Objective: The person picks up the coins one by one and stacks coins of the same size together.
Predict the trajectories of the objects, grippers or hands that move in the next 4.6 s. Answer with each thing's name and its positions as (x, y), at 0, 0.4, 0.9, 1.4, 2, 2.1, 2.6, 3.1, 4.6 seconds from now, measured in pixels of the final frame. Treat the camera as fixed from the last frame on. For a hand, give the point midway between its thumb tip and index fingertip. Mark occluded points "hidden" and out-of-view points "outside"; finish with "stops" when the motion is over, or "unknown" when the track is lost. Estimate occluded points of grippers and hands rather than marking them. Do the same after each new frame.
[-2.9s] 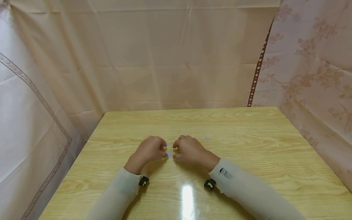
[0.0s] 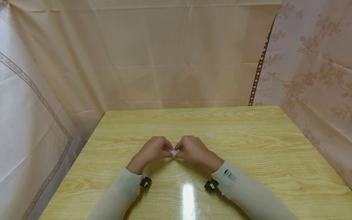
silver coin: (174, 152) (177, 155) (179, 161) stops
left hand: (174, 154) (177, 157) (178, 163) (178, 164) (178, 165) (178, 165) (178, 164) (178, 164) (165, 147)
right hand: (174, 154) (178, 157) (180, 163) stops

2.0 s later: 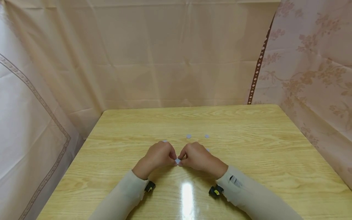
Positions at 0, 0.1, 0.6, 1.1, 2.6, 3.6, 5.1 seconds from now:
left hand: (177, 164) (177, 164) (177, 163) (177, 163) (164, 146) stops

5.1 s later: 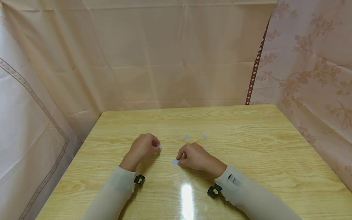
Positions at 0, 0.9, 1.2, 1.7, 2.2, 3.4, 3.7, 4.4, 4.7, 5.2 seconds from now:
silver coin: (159, 147) (168, 149) (171, 153) (174, 157) (175, 159) (176, 160) (177, 160) (176, 161) (175, 161) (172, 160)
left hand: (161, 148) (167, 150) (169, 153) (172, 157) (173, 159) (174, 160) stops

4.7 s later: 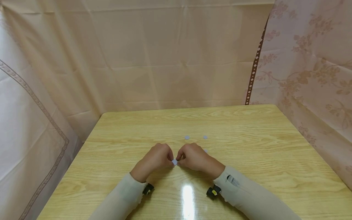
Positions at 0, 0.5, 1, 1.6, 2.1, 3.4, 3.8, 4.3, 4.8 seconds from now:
silver coin: (175, 163) (172, 161) (167, 159) (165, 158) (164, 158) hidden hidden hidden hidden
silver coin: (175, 162) (172, 161) (167, 158) stops
left hand: (174, 164) (171, 163) (166, 161) (163, 159) (163, 160) (177, 149) (183, 153) (186, 155) (186, 154)
right hand: (177, 162) (175, 162) (172, 159) (169, 158) (169, 158) (187, 148) (190, 151) stops

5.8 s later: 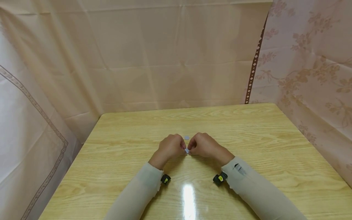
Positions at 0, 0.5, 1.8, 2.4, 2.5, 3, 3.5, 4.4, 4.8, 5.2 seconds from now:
silver coin: (187, 151) (187, 150) (187, 151) (187, 155) (187, 156) stops
left hand: (186, 153) (185, 153) (166, 159) stops
right hand: (189, 152) (188, 152) (188, 153) (188, 157) stops

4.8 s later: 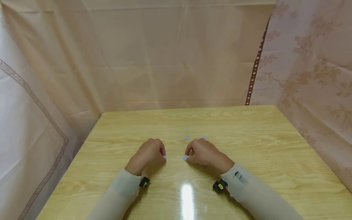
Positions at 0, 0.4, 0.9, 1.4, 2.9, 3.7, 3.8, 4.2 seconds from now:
left hand: (165, 160) (165, 160) (166, 160) (166, 160) (184, 139) (188, 140) stops

